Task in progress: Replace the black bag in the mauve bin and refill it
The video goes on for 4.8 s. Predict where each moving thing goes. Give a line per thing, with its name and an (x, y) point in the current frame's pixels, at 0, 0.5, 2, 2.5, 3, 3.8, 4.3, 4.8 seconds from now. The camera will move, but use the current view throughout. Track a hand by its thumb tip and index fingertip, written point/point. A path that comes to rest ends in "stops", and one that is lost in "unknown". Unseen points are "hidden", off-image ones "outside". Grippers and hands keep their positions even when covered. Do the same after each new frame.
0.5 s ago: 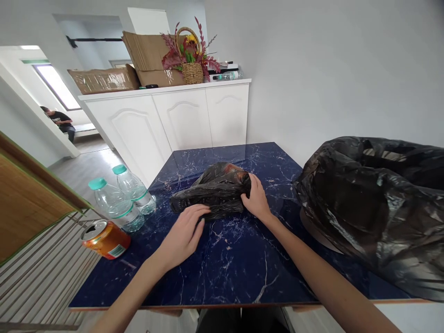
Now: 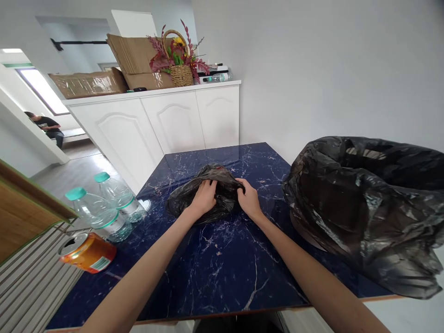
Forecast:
small black plastic bag: (205, 194) (217, 187) hidden hidden (216, 210) (225, 250) (223, 265) (215, 263)
left hand: (215, 195)/(221, 180) (230, 184)/(234, 175) (163, 188)/(152, 179) (166, 180)/(158, 172) (183, 204)/(186, 201) (180, 235)/(182, 241) (201, 220)/(198, 219) (162, 209)/(163, 196)
right hand: (238, 186)/(233, 180) (248, 178)/(247, 173) unknown

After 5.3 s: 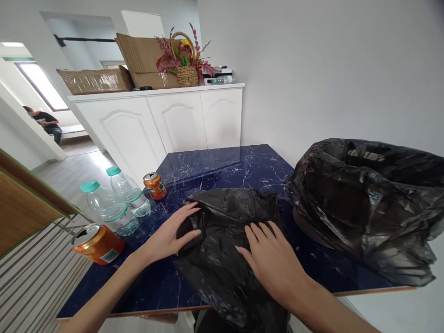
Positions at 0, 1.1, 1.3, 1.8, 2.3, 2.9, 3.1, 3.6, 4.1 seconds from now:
small black plastic bag: (232, 250) (244, 256) (242, 257) (230, 251) (216, 242) (226, 240) (225, 237) (221, 247) (218, 263)
left hand: (198, 233)/(202, 212) (206, 262)/(199, 222) (202, 262)/(195, 223) (180, 281)/(190, 248) (172, 253)/(175, 237) (185, 275)/(195, 247) (183, 281)/(192, 249) (163, 319)/(175, 282) unknown
right hand: (237, 248)/(240, 229) (222, 220)/(222, 205) (239, 208)/(244, 194) (277, 307)/(245, 291) (243, 281)/(217, 263) (222, 222)/(219, 207) (233, 210)/(230, 199) (211, 223)/(200, 215) (178, 301)/(173, 268)

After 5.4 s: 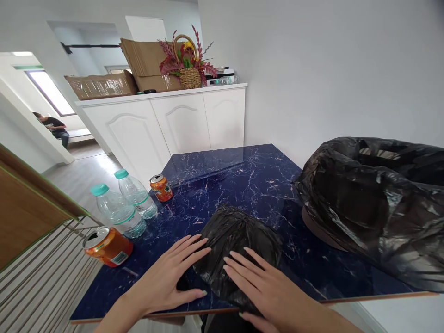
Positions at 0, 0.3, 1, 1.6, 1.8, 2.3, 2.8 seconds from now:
small black plastic bag: (236, 248) (238, 250) (254, 248) (245, 246) (252, 248) (257, 209) (274, 176)
left hand: (202, 293)/(213, 251) (211, 287)/(216, 267) (225, 237)/(238, 220) (230, 282)/(242, 269) (235, 304)/(242, 270) (264, 219)/(253, 219) (289, 188)/(282, 181)
right hand: (244, 322)/(219, 272) (268, 272)/(250, 261) (241, 273)/(235, 242) (269, 271)/(254, 244) (293, 261)/(278, 239) (308, 243)/(296, 234) (300, 240)/(291, 230)

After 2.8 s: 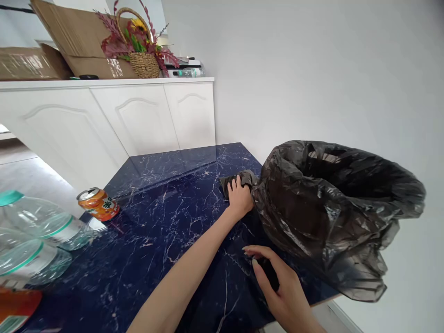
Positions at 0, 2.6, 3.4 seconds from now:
small black plastic bag: (237, 183) hidden (249, 189)
black bin liner bag: (333, 208) (247, 223) (188, 234)
mauve waste bin: (319, 213) (247, 237) (190, 249)
left hand: (252, 195)/(246, 187) (145, 308)/(144, 272) (129, 302)/(137, 271)
right hand: (255, 263)/(247, 251) (245, 253)/(250, 251) (248, 257)/(248, 255)

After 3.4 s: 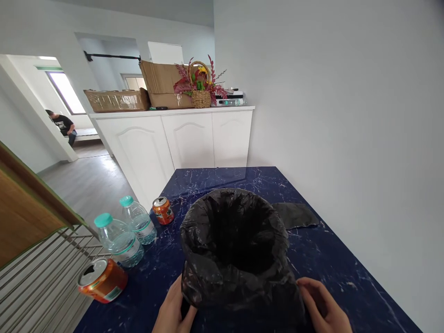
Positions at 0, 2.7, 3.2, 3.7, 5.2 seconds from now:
orange soda can: (163, 211) (163, 211) (163, 211) hidden (188, 192)
black bin liner bag: (236, 248) (244, 254) stops
clear bottle with teal cap: (120, 242) (120, 242) (122, 240) (209, 222) (221, 260)
left hand: (192, 295)/(194, 269) (148, 202)/(150, 193) (120, 225)/(113, 216) (182, 229)/(178, 194) (182, 203)/(170, 177)
right hand: (300, 286)/(296, 284) (291, 296)/(284, 292) stops

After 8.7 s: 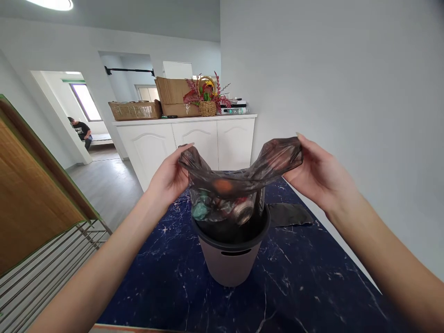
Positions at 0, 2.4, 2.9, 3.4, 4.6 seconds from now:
black bin liner bag: (232, 190) (128, 279) (128, 280) (160, 313) (174, 308)
left hand: (193, 144)/(190, 152) (11, 263)/(30, 254) (17, 266)/(20, 265) unknown
right hand: (293, 132)/(279, 144) (220, 269)/(227, 280) (203, 251)/(210, 278) (255, 270)/(260, 303) (193, 266)/(190, 270)

